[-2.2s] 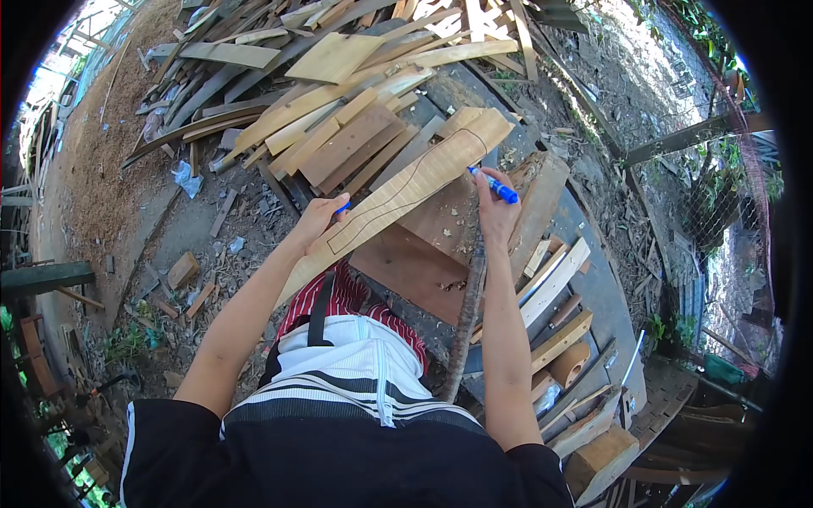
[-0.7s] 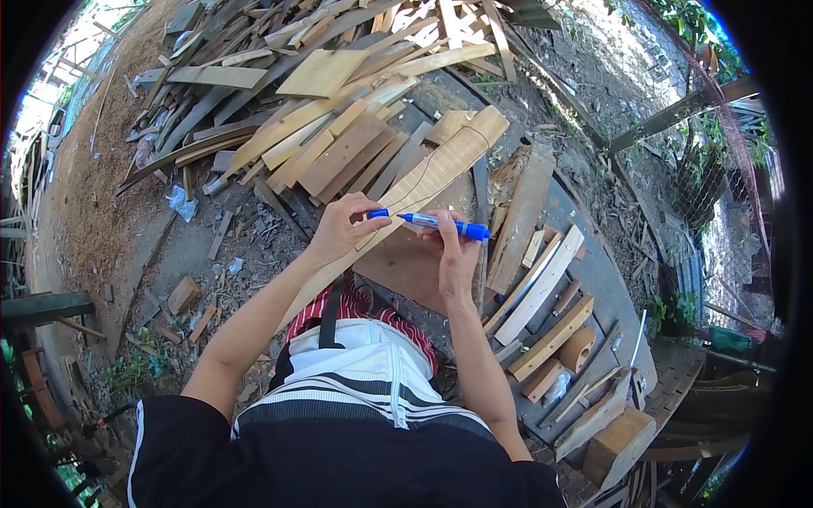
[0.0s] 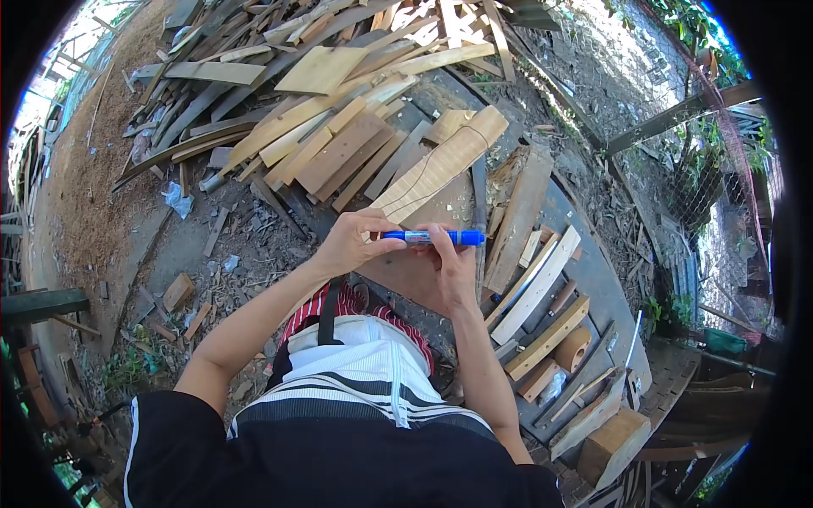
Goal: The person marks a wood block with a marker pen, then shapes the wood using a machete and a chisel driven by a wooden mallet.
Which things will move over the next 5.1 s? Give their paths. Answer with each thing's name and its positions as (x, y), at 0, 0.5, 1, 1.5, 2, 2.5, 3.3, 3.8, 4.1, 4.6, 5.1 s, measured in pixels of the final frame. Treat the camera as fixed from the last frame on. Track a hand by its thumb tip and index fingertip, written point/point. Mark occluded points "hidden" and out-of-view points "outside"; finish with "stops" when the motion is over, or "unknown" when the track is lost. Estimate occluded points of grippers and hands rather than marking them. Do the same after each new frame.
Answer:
long pale plank with drawn outline: (401, 198) (402, 203) (405, 200) (368, 190) (370, 162) (374, 155) (406, 141) stops
blue marker pen: (434, 237) (433, 260) (523, 269) (514, 335) (535, 322) stops
blue marker cap: (393, 236) (397, 262) (505, 253) hidden hidden hidden hidden hidden hidden hidden hidden
hooked machete with long handle: (480, 259) (480, 259) (480, 259) (480, 259) (500, 226) (497, 219) (530, 343) (529, 408) (551, 394) (555, 382) (551, 381)
left hand: (399, 250)/(399, 235) (395, 270)/(390, 273) (403, 256)/(398, 223) (324, 229)/(326, 192) (304, 208)/(314, 180) (346, 190)/(346, 169) (355, 200)/(375, 173) (353, 210)/(361, 185) (350, 213)/(357, 186) (389, 220)/(407, 191) (438, 254)/(460, 231)
right hand: (434, 226)/(423, 228) (425, 251)/(414, 251) (545, 258)/(525, 254) (534, 294)/(530, 289) (464, 248)/(481, 225) (473, 251)/(494, 223) (497, 356)/(527, 348) (516, 411)/(537, 414) (543, 400)/(562, 397) (557, 383)/(564, 377) (560, 359)/(564, 357)

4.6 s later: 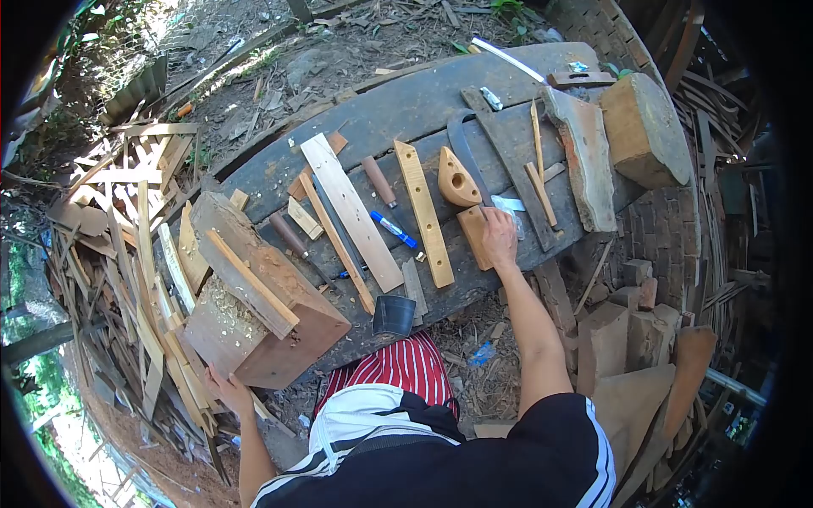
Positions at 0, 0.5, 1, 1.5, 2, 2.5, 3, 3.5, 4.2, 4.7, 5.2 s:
thin orange wood strip: (338, 243) (338, 243) (338, 243) (335, 242) (352, 214) (340, 217) (330, 241) stops
left hand: (230, 377)/(208, 362) (247, 369)/(228, 351) (254, 376)/(235, 358) (259, 377)/(241, 359) (259, 379)/(241, 361) (262, 377)/(245, 359) (262, 375)/(245, 356) (263, 374)/(246, 356) (264, 393)/(246, 379) (216, 389)/(198, 388) (212, 386)/(200, 387)
right hand: (489, 223)/(486, 209) (442, 227)/(441, 221) (392, 257)/(386, 249) (347, 274)/(354, 258) (375, 240)/(378, 251) (360, 254)/(367, 241) (421, 238)/(435, 211) (442, 238)/(450, 220) (457, 244)/(467, 226) (334, 296)/(330, 279) (322, 263)/(324, 257)

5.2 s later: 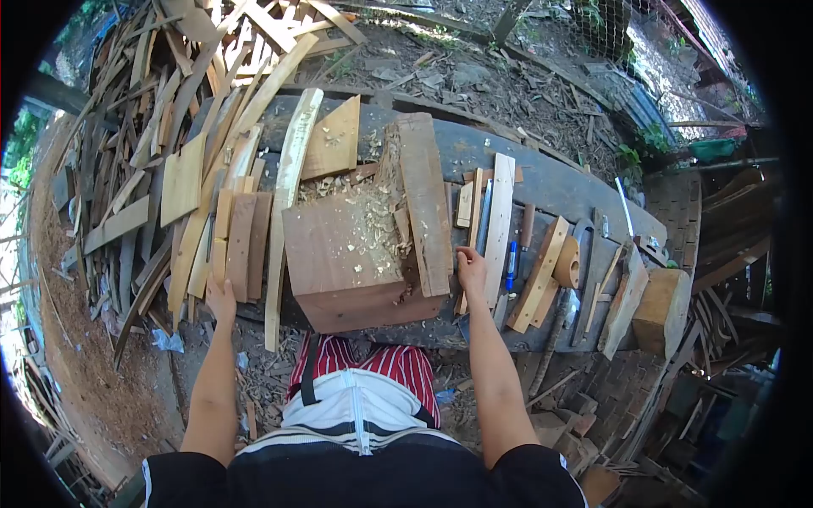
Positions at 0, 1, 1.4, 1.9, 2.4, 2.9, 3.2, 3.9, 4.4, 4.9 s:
notched yellow wood bar: (221, 241) (216, 250) (328, 234) (324, 253) (324, 253) (363, 272) (368, 271) (356, 246) (354, 255) (354, 255)
chisel with dark brown handle: hidden hidden (527, 241) (477, 248) (293, 265) (361, 269) (377, 265) (366, 253) (411, 257) (410, 261)
brown wooden mallet block: (241, 246) (241, 246) (241, 246) (249, 241) (227, 255) (298, 241) (306, 224) stops
left hand: (227, 280)/(208, 271) (219, 284)/(225, 287) (309, 271)/(292, 252) (270, 276)/(234, 254) (206, 282)/(231, 273) (279, 267)/(292, 259) (287, 254)/(278, 238) (358, 293)/(341, 239) (223, 201)/(219, 189) (221, 209)/(212, 195)
right hand: (459, 252)/(459, 248) (451, 232)/(456, 231) (518, 249)/(525, 246) (449, 258)/(455, 259) (312, 279)/(309, 253) (362, 293)/(369, 276) (375, 278)/(391, 275) (352, 272)/(367, 264) (399, 267)/(405, 270) (402, 279)/(411, 287)

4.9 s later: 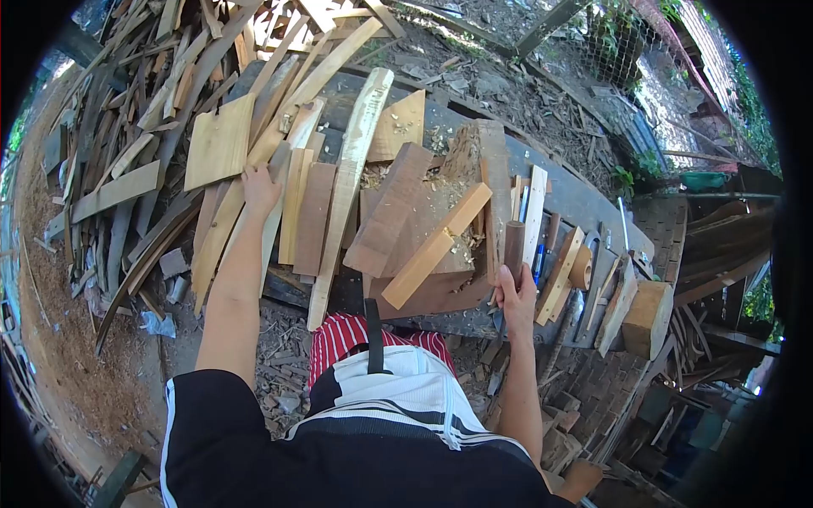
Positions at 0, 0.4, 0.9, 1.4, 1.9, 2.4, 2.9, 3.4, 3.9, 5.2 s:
chisel with dark brown handle: (513, 251) (521, 248) (543, 259) (517, 268) (526, 270) hidden hidden hidden hidden hidden
brown wooden mallet block: (389, 210) (389, 210) (389, 210) (389, 210) (389, 210) (389, 210) (390, 206) (384, 205) (443, 198) (501, 267)
chisel with pale grey handle: (274, 168) (235, 162) (271, 200) (296, 186) (417, 155) (362, 161) (332, 168) (296, 190) (301, 197) (462, 205)
square yellow board: (220, 142) (219, 141) (252, 152) (263, 164) stops
curved black sheet piece: (514, 323) (514, 323) (514, 323) (514, 323) (514, 323) (514, 323) (514, 323) hidden hidden (472, 337)
left hand: (271, 180)/(262, 163) (240, 163)/(227, 156) (271, 202)/(267, 178) (320, 183)/(308, 191) (440, 131)/(425, 156) (382, 135)/(373, 162) (349, 131)/(342, 162) (308, 145)/(305, 186) (315, 152)/(311, 193) (480, 182)/(462, 201)
right hand: (502, 267)/(503, 274) (510, 262)/(509, 266) (531, 268)/(529, 273) (506, 279)/(513, 282) (511, 275)/(514, 277) (522, 260)/(526, 258) (388, 228)/(391, 212) (367, 220)/(377, 211) (440, 238)/(474, 188) (471, 328)/(493, 334)

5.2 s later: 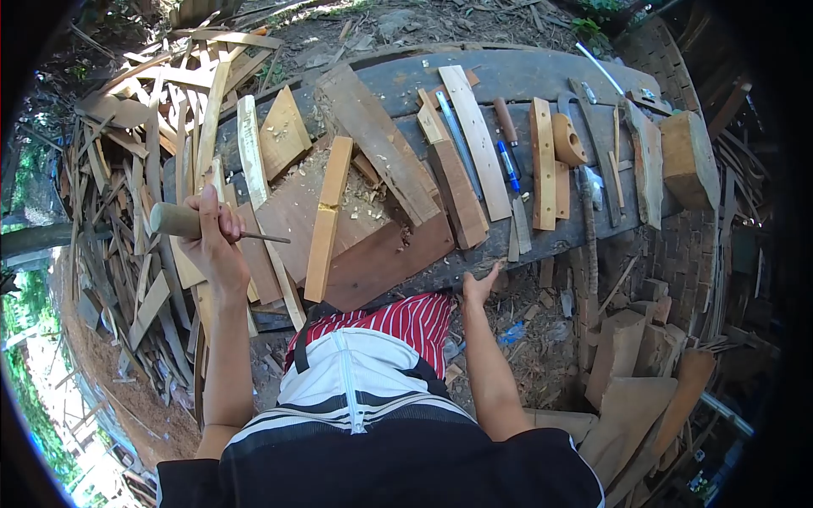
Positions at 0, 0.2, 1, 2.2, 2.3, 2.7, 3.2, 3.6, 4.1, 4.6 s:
notched yellow wood bar: (328, 216) (328, 216) (300, 213) (283, 206) (283, 206) (283, 206) (283, 206) (283, 206) (274, 201) (281, 205)
brown wooden mallet block: (459, 193) (459, 193) (459, 193) (459, 193) (459, 193) (453, 184) (483, 204) (390, 197) (301, 161) (318, 176)
chisel with pale grey handle: (194, 225) (188, 233) (144, 279) (223, 189) (223, 183) (220, 180) (205, 180) (202, 195) (239, 222) (244, 224)
curved black sheet piece: (475, 279) (488, 283) (475, 167) (458, 157) (465, 176) stops
left hand: (206, 189)/(212, 212) (198, 197)/(203, 220) (142, 244)/(156, 265) (236, 158)/(237, 182) (235, 157)/(238, 174) (228, 165)/(236, 160) (196, 166)/(209, 151) (204, 175)/(211, 176) (261, 210)/(247, 195) (259, 222)/(262, 194)
right hand: (466, 272)/(500, 266) (498, 278)/(524, 269) (291, 223)/(294, 202) (462, 182)/(465, 165) (476, 195)/(484, 183) (453, 217)/(474, 192) (491, 213)/(475, 211) (382, 233)/(407, 174) (289, 174)/(317, 132) (301, 208)/(337, 158)

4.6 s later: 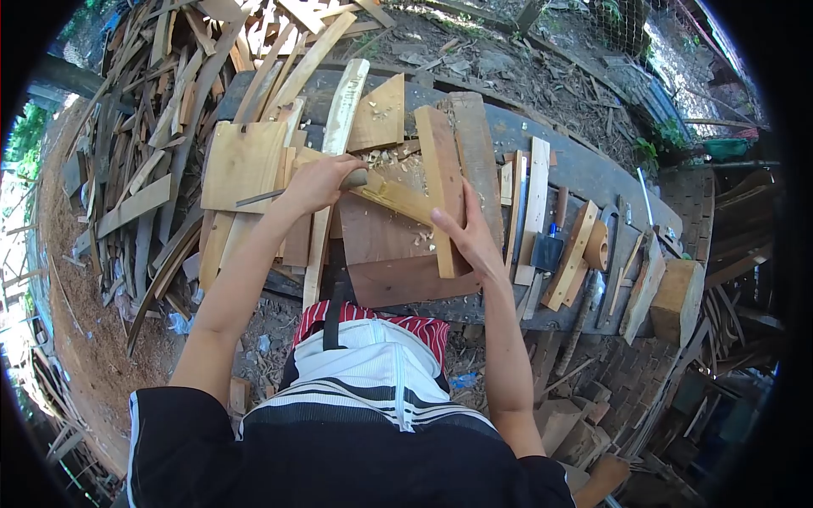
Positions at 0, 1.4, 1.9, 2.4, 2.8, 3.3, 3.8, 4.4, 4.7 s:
notched yellow wood bar: (371, 187) (376, 205) (376, 205) (376, 205) (376, 205) (376, 205) (376, 205) (370, 213) (367, 215)
brown wooden mallet block: (442, 188) (421, 164) (423, 165) (387, 131) (445, 128) (424, 187) (416, 186) (417, 199) (403, 197)
chisel with pale grey handle: (328, 184) (337, 141) (348, 149) (371, 173) (386, 159) (329, 145) (290, 184) (338, 222) (351, 219)
left hand: (343, 191)/(362, 167) (344, 126)/(332, 116) (365, 138)/(349, 129) (404, 164)/(380, 130) (410, 180)/(397, 144) (346, 123)/(323, 118) (277, 169)/(284, 173) (370, 231)/(349, 204) (374, 225)/(354, 204)
right hand: (431, 213)/(459, 180) (415, 199)/(452, 155) (417, 197)/(455, 154) (424, 228)/(456, 105) (431, 246)/(493, 92) (419, 204)/(456, 170) (407, 210)/(445, 172) (407, 232)/(422, 208) (398, 227)/(407, 205)

